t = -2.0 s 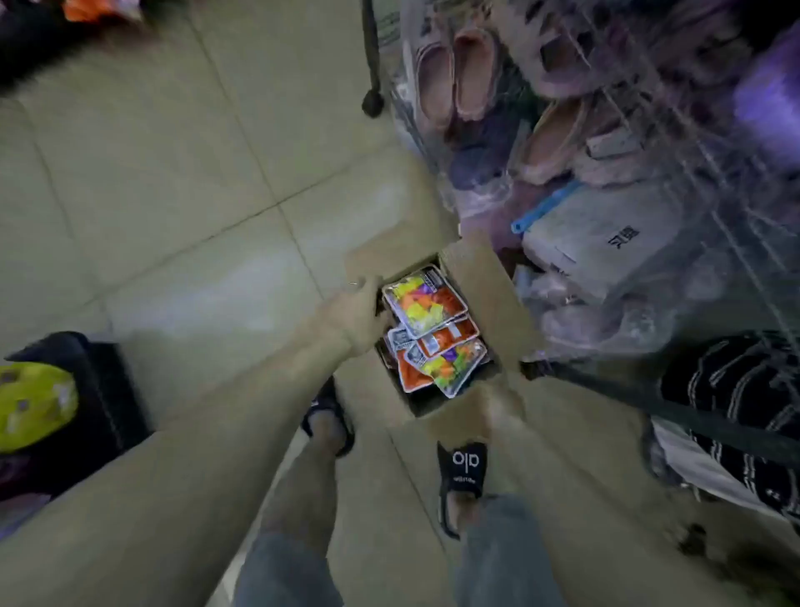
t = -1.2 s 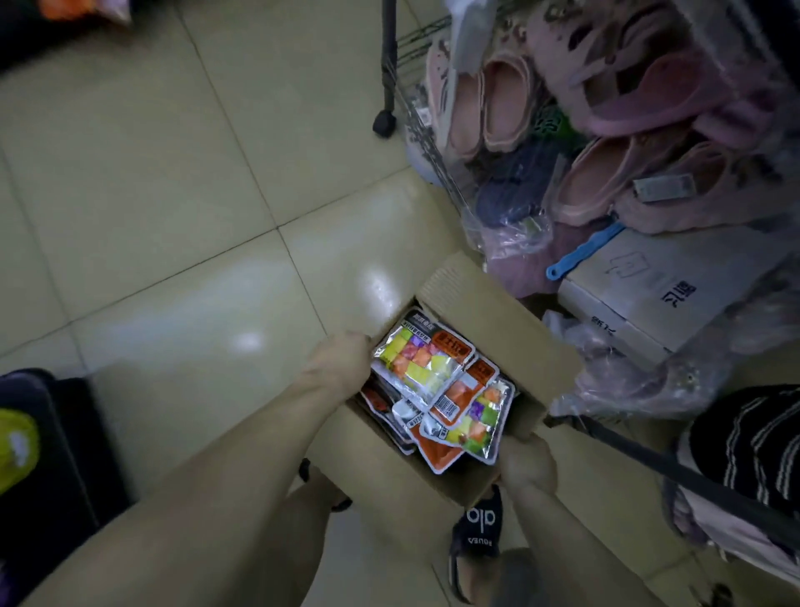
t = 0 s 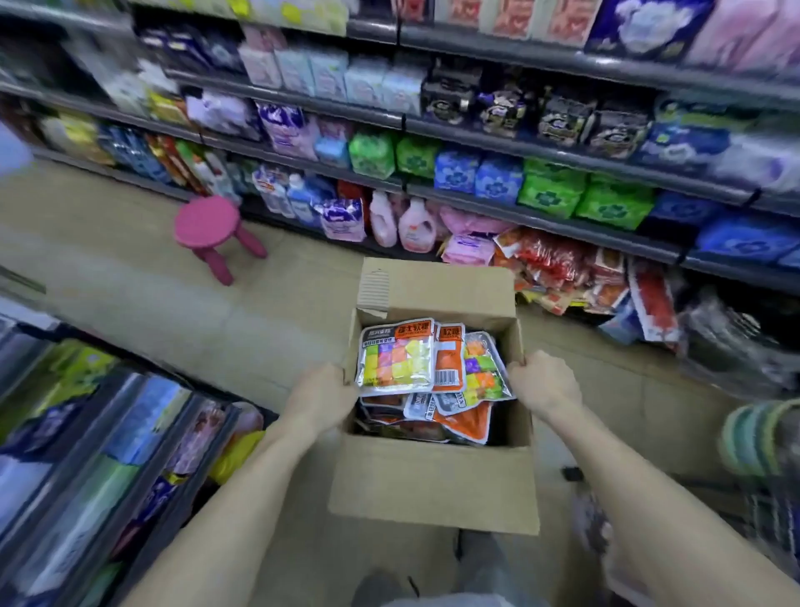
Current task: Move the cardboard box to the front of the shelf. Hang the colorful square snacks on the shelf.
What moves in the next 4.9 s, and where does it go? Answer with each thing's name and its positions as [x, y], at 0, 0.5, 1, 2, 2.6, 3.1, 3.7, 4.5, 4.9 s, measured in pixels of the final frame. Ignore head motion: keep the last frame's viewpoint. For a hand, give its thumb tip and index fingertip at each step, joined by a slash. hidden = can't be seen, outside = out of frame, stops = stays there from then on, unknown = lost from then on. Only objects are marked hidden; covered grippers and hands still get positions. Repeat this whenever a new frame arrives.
open cardboard box: [436, 390] [373, 273] [262, 196] [54, 216] [38, 254] [93, 276] [138, 314] [132, 321] [132, 321]
orange-label square candy packet, mostly yellow candies: [396, 357] [396, 357] [396, 357] [396, 357] [396, 357] [396, 357] [396, 357] [94, 300] [96, 306]
orange-label square candy packet, purple and red candies: [449, 358] [449, 358] [449, 358] [449, 358] [449, 358] [449, 358] [449, 358] [76, 292] [81, 302]
orange-label square candy packet, orange and green candies: [481, 374] [481, 374] [481, 374] [481, 374] [481, 374] [481, 374] [481, 374] [143, 310] [73, 297]
left hand: [354, 383]/[341, 397] [296, 266]/[291, 281] [177, 175]/[173, 174] outside outside [55, 264]/[58, 254] [123, 303]/[131, 299] [109, 295]/[96, 311] [105, 291]/[87, 310]
right hand: [521, 369]/[522, 378] [407, 195]/[414, 204] [265, 109]/[275, 118] outside/[4, 131] outside [4, 240]/[13, 243] [71, 286]/[77, 285] [74, 290]/[71, 297] [82, 297]/[63, 300]

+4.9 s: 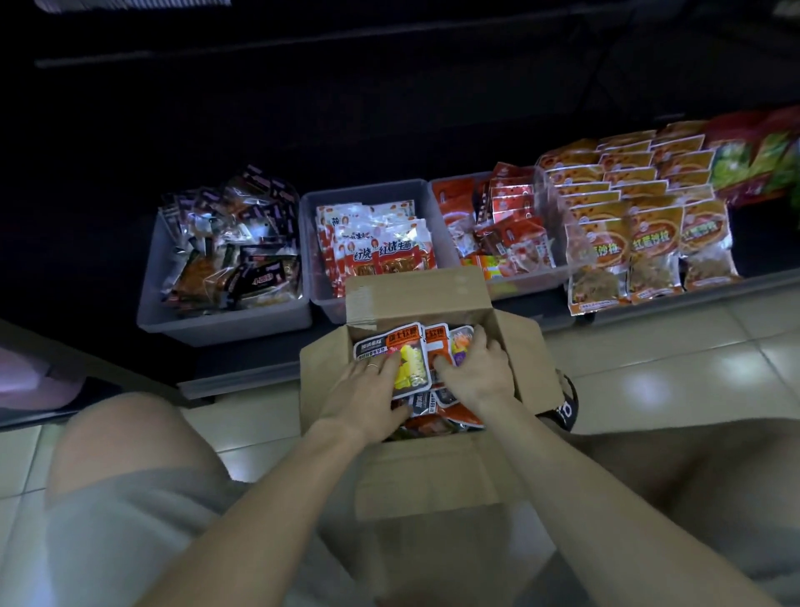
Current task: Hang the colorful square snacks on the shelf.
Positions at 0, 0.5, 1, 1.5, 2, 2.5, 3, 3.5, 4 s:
orange-label square candy packet, mostly yellow candies: [394, 360] [389, 357] [387, 354] [388, 330] [223, 228] outside hidden hidden hidden
orange-label square candy packet, purple and red candies: [436, 348] [426, 333] [422, 328] [457, 323] [313, 240] [48, 116] outside hidden hidden
orange-label square candy packet, orange and green candies: [461, 344] [428, 389] [412, 398] [413, 405] [199, 338] outside hidden hidden hidden
left hand: [412, 398]/[399, 342] [409, 393]/[395, 343] [390, 396]/[387, 359] [384, 306]/[345, 285] [237, 219]/[245, 206] outside/[60, 52] outside unknown
right hand: [435, 355]/[477, 328] [397, 346]/[420, 346] [396, 359]/[412, 339] [404, 329]/[408, 304] [265, 235]/[284, 212] [85, 11]/[118, 6] outside unknown

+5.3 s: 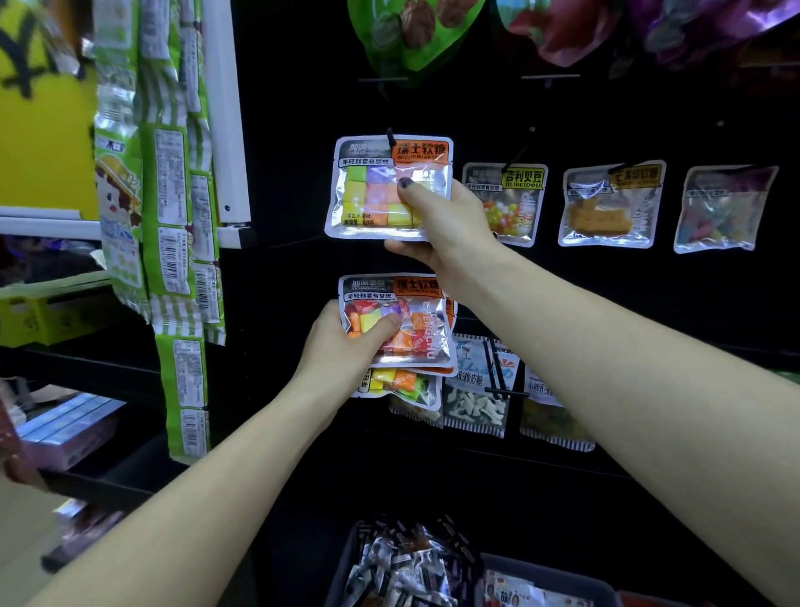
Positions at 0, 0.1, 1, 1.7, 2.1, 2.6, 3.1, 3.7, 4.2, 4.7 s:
orange-label square candy packet, mostly yellow candies: [389, 188] [392, 189] [412, 206] [436, 201] [436, 201] [436, 201] hidden hidden hidden hidden
orange-label square candy packet, mostly red candies: [395, 320] [395, 321] [404, 325] [416, 311] [434, 297] [446, 244] [381, 179] [392, 189] [407, 197] [414, 200]
orange-label square candy packet, purple and red candies: [431, 367] [432, 367] [444, 365] [442, 362] [426, 343] [402, 329] [378, 322] [381, 322] [387, 318] [387, 313]
orange-label square candy packet, orange and green candies: [398, 384] [399, 383] [405, 383] [415, 382] [408, 391] [392, 385] [373, 382] [375, 381] [383, 380] [387, 371]
left hand: [396, 308]/[378, 305] [396, 308]/[378, 305] [403, 314]/[390, 313] [418, 299]/[401, 303] [417, 287]/[395, 314] [402, 325]/[368, 310] [381, 322]/[348, 307] [383, 320]/[351, 305] [385, 318]/[359, 301] [388, 312]/[361, 297]
right hand: [404, 189]/[404, 182] [402, 191]/[406, 188] [414, 204]/[433, 219] [423, 306]/[445, 297] [451, 293]/[455, 302] [462, 241]/[476, 228] [401, 185]/[418, 173] [411, 192]/[426, 189] [417, 199]/[423, 207] [421, 218]/[439, 237]

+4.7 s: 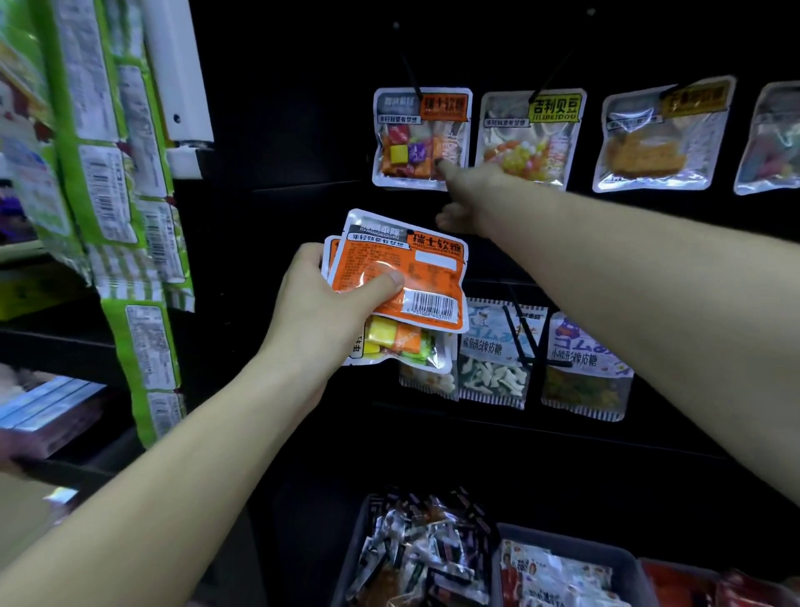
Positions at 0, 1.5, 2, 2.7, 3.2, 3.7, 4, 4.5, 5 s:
orange-label square candy packet, purple and red candies: [399, 272] [527, 297] [459, 314] [460, 138] [398, 86] [413, 122] [421, 133] [427, 125] [427, 125]
orange-label square candy packet, orange and green candies: [400, 342] [425, 342] [379, 365] [375, 310] [378, 302] [388, 291] [398, 286] [396, 266] [415, 223]
left hand: [399, 271]/[366, 254] [486, 328]/[457, 286] [426, 305]/[435, 275] [399, 264]/[384, 279] [404, 271]/[384, 266] [399, 277]/[394, 259] [409, 275]/[403, 260] [408, 255]/[393, 222] [416, 236]/[310, 183]
right hand: [434, 162]/[454, 187] [426, 216]/[443, 248] [458, 249]/[473, 239] [460, 174]/[481, 151] [406, 122]/[421, 107] [421, 143]/[429, 138] [423, 150]/[428, 148] [437, 162]/[449, 206] [450, 237]/[441, 231]

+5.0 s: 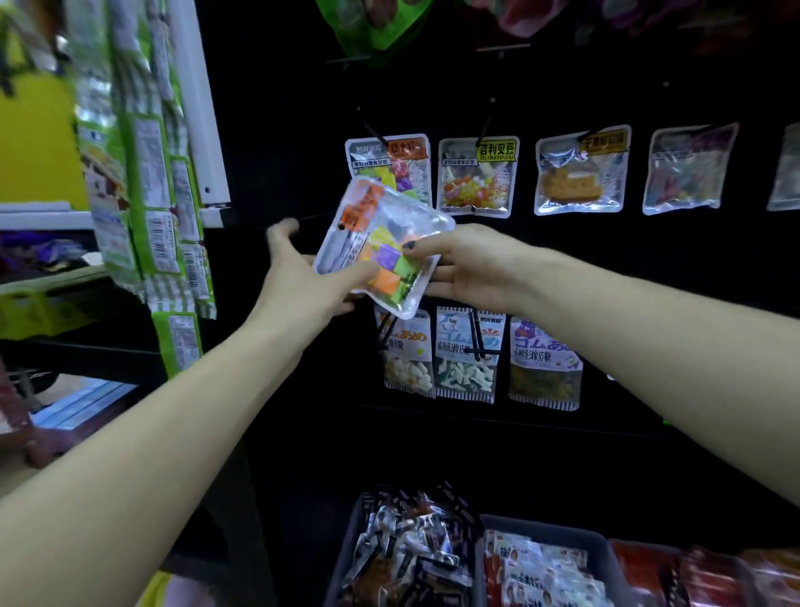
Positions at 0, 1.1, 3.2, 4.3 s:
orange-label square candy packet, orange and green candies: [384, 247] [361, 166] [390, 176] hidden
left hand: [377, 259]/[299, 221] [332, 179]/[314, 139] [405, 313]/[400, 312] outside
right hand: [406, 258]/[400, 253] [365, 186]/[384, 158] [403, 220]/[420, 225] outside

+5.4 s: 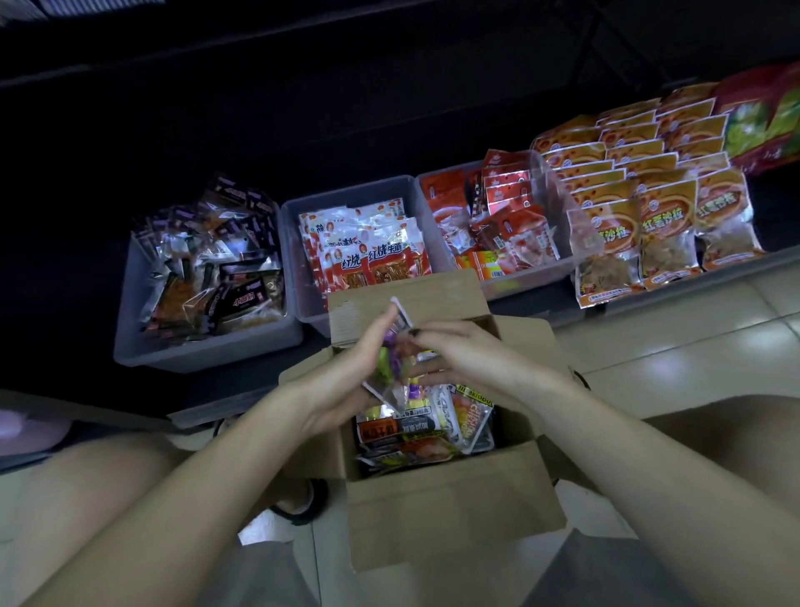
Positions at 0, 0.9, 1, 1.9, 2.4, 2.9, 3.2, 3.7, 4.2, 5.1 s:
orange-label square candy packet, purple and green candies: [391, 355] [359, 361] [355, 359] [328, 351] [350, 383] [335, 369] hidden hidden hidden [264, 320]
small stack of orange-label square candy packets: [400, 413] [393, 405] [392, 404] [412, 371] [414, 363] [391, 370] [360, 358] [347, 351] [331, 346] [327, 355]
yellow-label jelly bean packet: hidden hidden hidden [460, 403] [440, 412] [433, 440] [434, 404] [437, 388] [458, 344] [420, 390]
left hand: [407, 306]/[424, 334] [353, 350]/[358, 340] [352, 348]/[352, 331] [310, 346]/[327, 332] [369, 322]/[388, 344] [371, 338]/[378, 341] [338, 324]/[350, 328] [324, 315]/[337, 317] [310, 311]/[318, 311] [310, 317]/[315, 315]
right hand: [408, 337]/[393, 340] [414, 407]/[427, 401] [420, 404]/[421, 393] [438, 370]/[425, 353] [450, 350]/[430, 345] [420, 353]/[406, 363] [430, 360]/[418, 364] [443, 365]/[428, 362] [475, 326]/[466, 320] [426, 425]/[411, 416]

